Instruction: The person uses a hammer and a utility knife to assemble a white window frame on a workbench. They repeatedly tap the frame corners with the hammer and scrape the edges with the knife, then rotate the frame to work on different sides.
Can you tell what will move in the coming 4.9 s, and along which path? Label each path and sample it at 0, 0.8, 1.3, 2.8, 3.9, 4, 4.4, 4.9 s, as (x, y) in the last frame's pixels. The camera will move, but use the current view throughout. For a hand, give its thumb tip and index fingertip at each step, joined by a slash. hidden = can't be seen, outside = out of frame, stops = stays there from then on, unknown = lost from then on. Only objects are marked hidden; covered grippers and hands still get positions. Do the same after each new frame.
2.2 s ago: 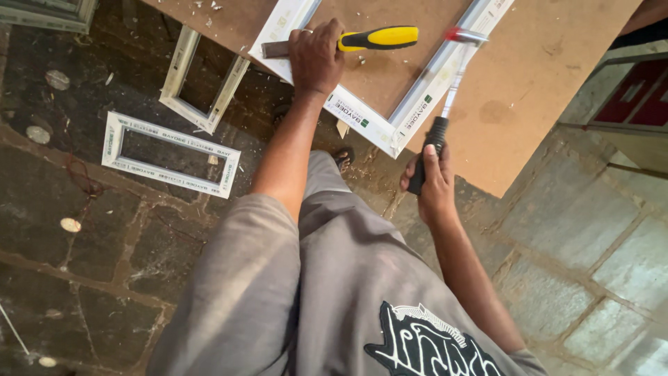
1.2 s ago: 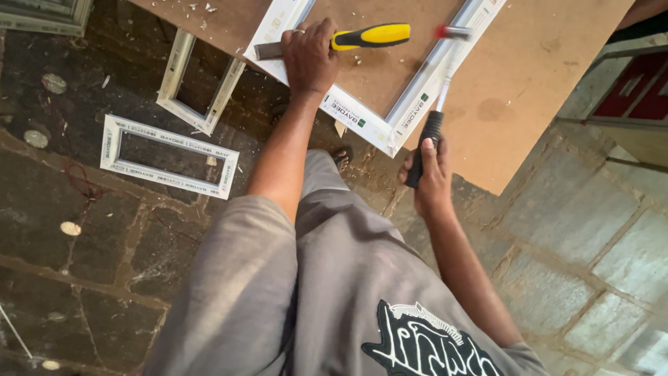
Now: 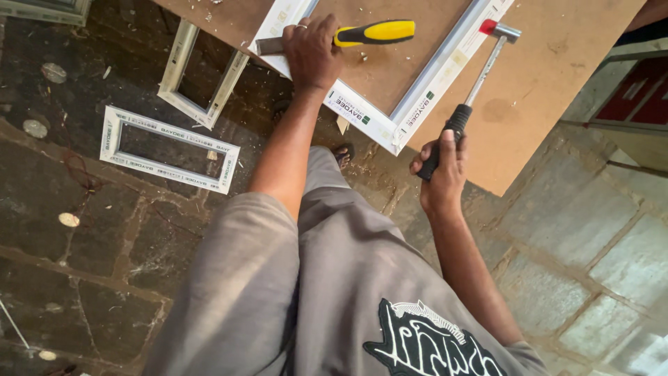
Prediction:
small red-tipped hammer with black grip: (468, 102) (413, 106) (442, 111) (439, 128) (417, 98) (435, 96) (487, 114) (479, 115)
chisel with yellow and black handle: (337, 38) (335, 37) (340, 40) (338, 44) (328, 35) (331, 38) (274, 102) (247, 47)
left hand: (333, 36)/(335, 24) (334, 35)/(336, 21) (338, 36)/(339, 22) (331, 36)/(335, 31) (325, 33)/(327, 23) (328, 32)/(331, 21) (283, 100)/(278, 93) (272, 36)/(247, 40)
right hand: (448, 135)/(447, 132) (401, 151)/(408, 131) (423, 146)/(430, 132) (420, 153)/(422, 140) (414, 136)/(417, 124) (427, 137)/(433, 122) (450, 160)/(475, 140) (455, 199)/(479, 200)

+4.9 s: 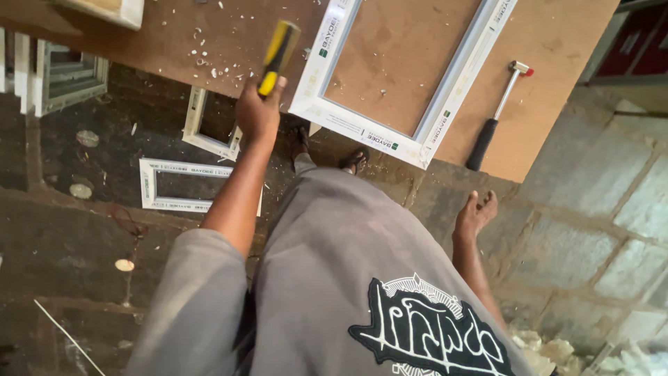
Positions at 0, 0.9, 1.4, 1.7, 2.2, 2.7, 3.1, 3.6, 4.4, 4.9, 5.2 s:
small red-tipped hammer with black grip: (496, 117) (496, 117) (496, 117) (496, 117) (496, 117) (496, 117) (496, 117) (496, 117) (486, 134) (402, 116) (399, 115)
chisel with yellow and black handle: (265, 88) (275, 86) (269, 90) (340, 125) (428, 165) (444, 158) (454, 137) (465, 119) (473, 145) (404, 109) (406, 102)
large white window frame: (405, 42) (405, 42) (405, 42) (405, 42) (405, 42) (383, 4) (342, 6) (355, 18) (389, 51) (408, 54) (408, 54)
left hand: (286, 74)/(264, 81) (304, 89)/(275, 88) (287, 87)/(267, 90) (344, 130)/(337, 122) (410, 149)/(433, 115) (354, 116)/(352, 90) (254, 125)/(260, 88) (306, 116)/(317, 96) (342, 133)/(358, 105) (416, 127)/(432, 115) (411, 114)/(415, 111)
right hand: (475, 185)/(498, 181) (434, 197)/(428, 197) (430, 191)/(423, 194) (414, 169)/(422, 156) (423, 185)/(431, 186) (432, 175)/(433, 178) (430, 155)/(451, 153) (439, 136)/(467, 132) (443, 175)/(458, 163) (398, 152)/(409, 123) (408, 153)/(414, 119)

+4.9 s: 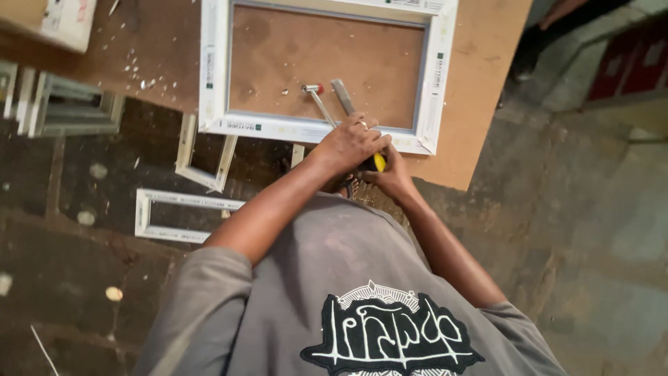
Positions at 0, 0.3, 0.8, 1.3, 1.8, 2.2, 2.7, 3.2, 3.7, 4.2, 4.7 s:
small red-tipped hammer with black grip: (334, 125) (331, 125) (356, 139) (295, 55) (275, 61) (206, 96) (297, 95) (330, 100) (427, 140) (429, 136) (408, 111)
chisel with yellow and black handle: (361, 131) (363, 124) (232, 94) (208, 239) (222, 281) (208, 223) (208, 172) (271, 101) (296, 78) (283, 78) (288, 74)
left hand: (371, 146)/(388, 135) (368, 135)/(373, 133) (241, 104)/(235, 78) (216, 234)/(200, 223) (230, 278)/(225, 270) (218, 212)/(207, 202) (217, 164)/(201, 149) (281, 107)/(277, 81) (306, 78)/(301, 51) (293, 71)/(279, 51) (302, 68)/(279, 53)
right hand: (360, 174)/(371, 146) (370, 174)/(376, 141) (366, 170)/(362, 152) (294, 89)/(305, 59) (304, 96)/(313, 86) (250, 153)/(243, 135) (323, 148)/(327, 139) (343, 138)/(350, 140) (425, 170)/(431, 167) (445, 164)/(444, 157) (435, 144)/(431, 131)

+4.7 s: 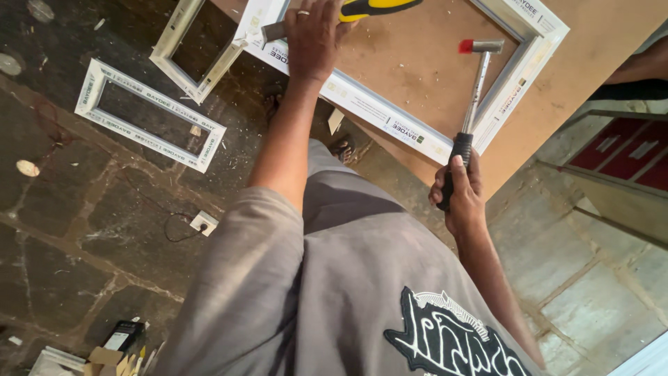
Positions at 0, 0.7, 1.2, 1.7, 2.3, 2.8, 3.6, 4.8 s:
small red-tipped hammer with black grip: (467, 127) (446, 84) (445, 84) (471, 86) (442, 83) (441, 82) (436, 79) (450, 73)
left hand: (359, 15)/outside (362, 21)/outside (365, 25)/(344, 11) (364, 21)/(342, 10) (361, 20)/(340, 6) (364, 21)/(341, 6) (356, 19)/(335, 8) (339, 17)/(333, 15)
right hand: (458, 161)/(457, 145) (440, 109)/(437, 110) (443, 111)/(439, 110) (447, 116)/(448, 111) (435, 113)/(434, 114) (435, 111)/(435, 111) (432, 108)/(432, 108) (439, 103)/(437, 103)

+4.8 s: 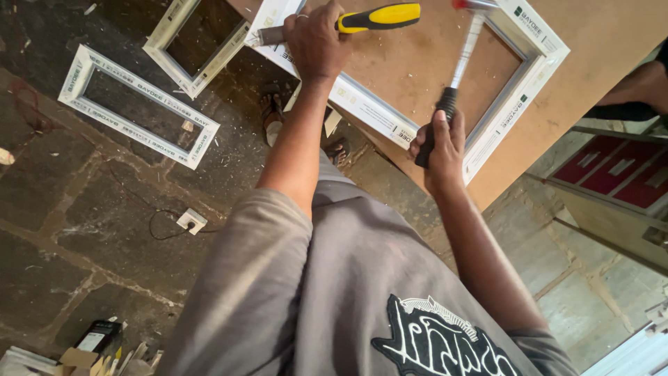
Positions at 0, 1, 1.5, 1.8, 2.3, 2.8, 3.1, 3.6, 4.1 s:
small red-tipped hammer with black grip: (453, 85) (433, 85) (434, 85) (433, 82) (435, 82) (466, 80) (458, 76) (445, 79) (452, 123)
chisel with yellow and black handle: (339, 24) (334, 23) (333, 23) (332, 23) (332, 22) (331, 22) (329, 22) (327, 22) (328, 11)
left hand: (346, 22)/(341, 20) (336, 19)/(336, 17) (334, 21)/(335, 18) (334, 19)/(334, 15) (329, 19)/(331, 16) (329, 19)/(332, 13) (328, 17)/(329, 11) (328, 22)/(328, 6) (329, 15)/outside
right hand: (441, 113)/(438, 113) (428, 110)/(427, 114) (428, 112)/(427, 112) (430, 109)/(431, 114) (427, 111)/(424, 111) (443, 104)/(441, 111) (434, 103)/(434, 107) (432, 109)/(432, 110) (440, 152)/(443, 142)

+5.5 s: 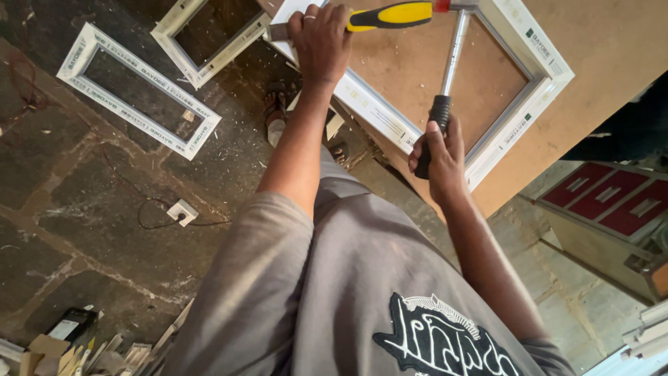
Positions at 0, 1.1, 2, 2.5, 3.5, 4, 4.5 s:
small red-tipped hammer with black grip: (445, 92) (442, 112) (404, 104) (358, 131) (389, 160) (373, 190) (389, 182)
chisel with yellow and black handle: (351, 23) (320, 31) (240, 22) outside outside outside hidden
left hand: (350, 22)/(345, 6) (321, 32)/(319, 12) (259, 21)/(241, 14) outside outside outside unknown
right hand: (435, 124)/(435, 118) (427, 143)/(434, 133) (377, 134)/(382, 143) (332, 152)/(337, 153) (354, 183)/(359, 189) (343, 211)/(347, 216) (356, 199)/(359, 208)

